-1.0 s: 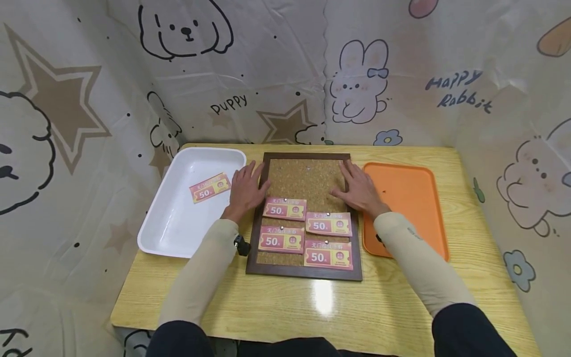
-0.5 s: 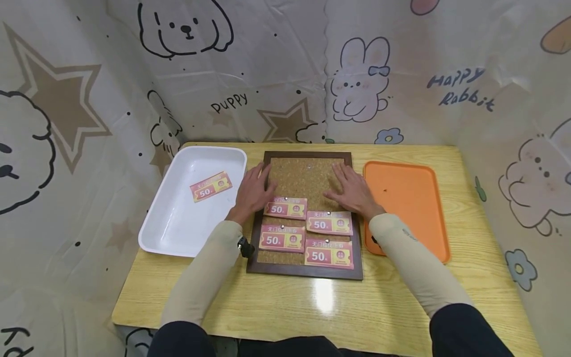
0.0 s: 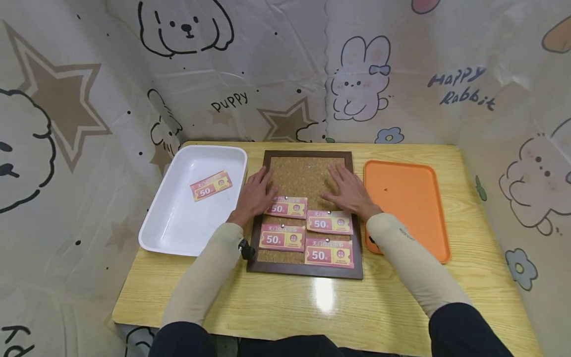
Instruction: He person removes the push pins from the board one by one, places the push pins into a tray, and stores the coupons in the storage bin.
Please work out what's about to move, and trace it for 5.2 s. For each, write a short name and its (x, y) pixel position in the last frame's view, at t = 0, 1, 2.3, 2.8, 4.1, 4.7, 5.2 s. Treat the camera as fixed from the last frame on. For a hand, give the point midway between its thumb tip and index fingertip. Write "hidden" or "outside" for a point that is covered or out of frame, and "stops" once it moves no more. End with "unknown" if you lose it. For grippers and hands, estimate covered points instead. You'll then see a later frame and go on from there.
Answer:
left hand: (275, 178) (275, 188) (272, 195) stops
right hand: (323, 180) (312, 184) unknown

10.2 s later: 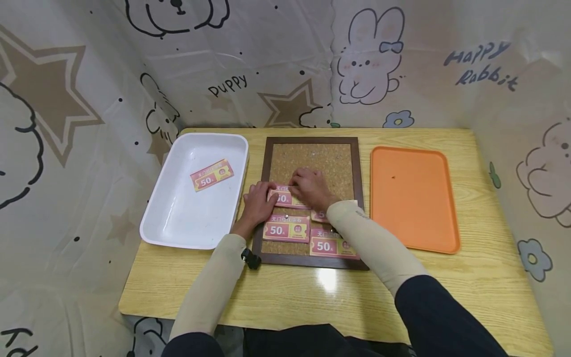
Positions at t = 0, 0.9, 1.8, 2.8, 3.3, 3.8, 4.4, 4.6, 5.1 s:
small metal push pin: (290, 187) (290, 187) (289, 187) (289, 187) (288, 185) (293, 179) (300, 171) (302, 168) (305, 164)
right hand: (289, 187) (289, 187) (289, 186) (289, 187) (288, 186) (293, 179) (301, 172) (303, 170) (306, 165)

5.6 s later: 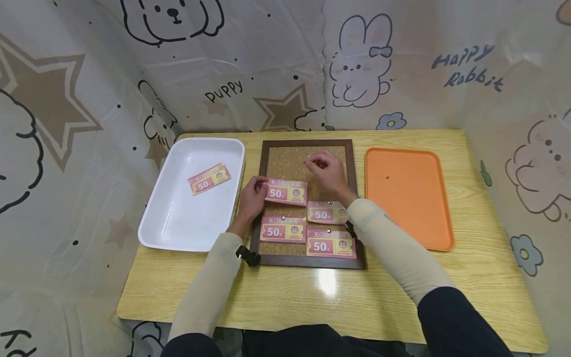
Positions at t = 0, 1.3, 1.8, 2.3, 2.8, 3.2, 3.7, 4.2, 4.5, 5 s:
pink and yellow coupon: (285, 191) (281, 174) (274, 170) (263, 169) (243, 163) (225, 161) (213, 166) (210, 166) stops
small metal push pin: (305, 162) (322, 156) (331, 153) (343, 152) (361, 152) (372, 155) (383, 161) (387, 164) (389, 167) (393, 172)
left hand: (267, 183) (259, 168) (253, 164) (242, 163) (220, 160) (204, 161) (193, 167) (191, 170) (190, 174) (190, 179)
right hand: (305, 163) (323, 156) (330, 154) (343, 152) (360, 154) (370, 156) (381, 161) (385, 164) (387, 167) (391, 170)

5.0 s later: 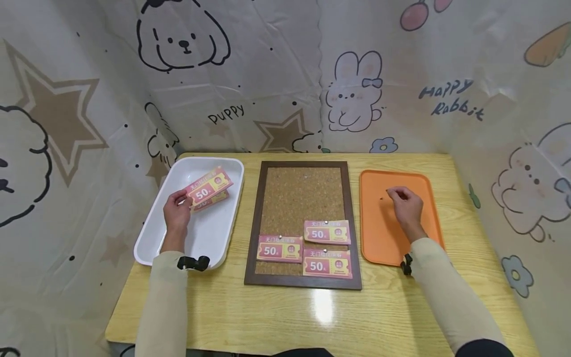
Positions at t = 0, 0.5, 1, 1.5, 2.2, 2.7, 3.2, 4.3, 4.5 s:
pink and yellow coupon: (209, 186) (207, 190) (208, 193) (213, 195) (211, 198) (211, 200) (217, 206) stops
small metal push pin: (386, 190) (386, 194) (386, 198) (387, 200) (387, 203) stops
left hand: (191, 194) (191, 197) (191, 201) (193, 204) (193, 207) (192, 208) (188, 206) (190, 190) (192, 187)
right hand: (384, 189) (384, 192) (384, 196) (385, 198) (387, 202) (387, 205) (388, 203) (390, 195) (389, 192)

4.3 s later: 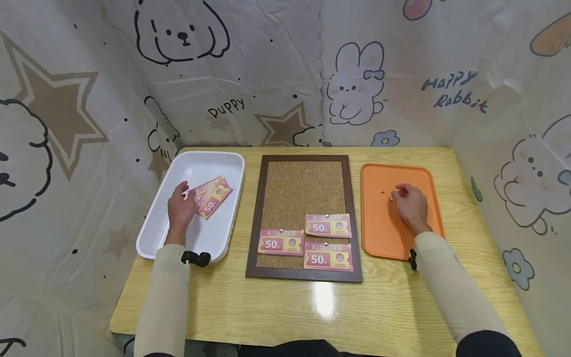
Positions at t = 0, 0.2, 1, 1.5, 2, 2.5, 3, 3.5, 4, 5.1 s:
left hand: (191, 185) (193, 182) (200, 179) (208, 177) (218, 175) (232, 172) (247, 173) (258, 176) unknown
right hand: (391, 189) (391, 186) (384, 181) (379, 181) (371, 182) (367, 182) (359, 185) (352, 189) unknown

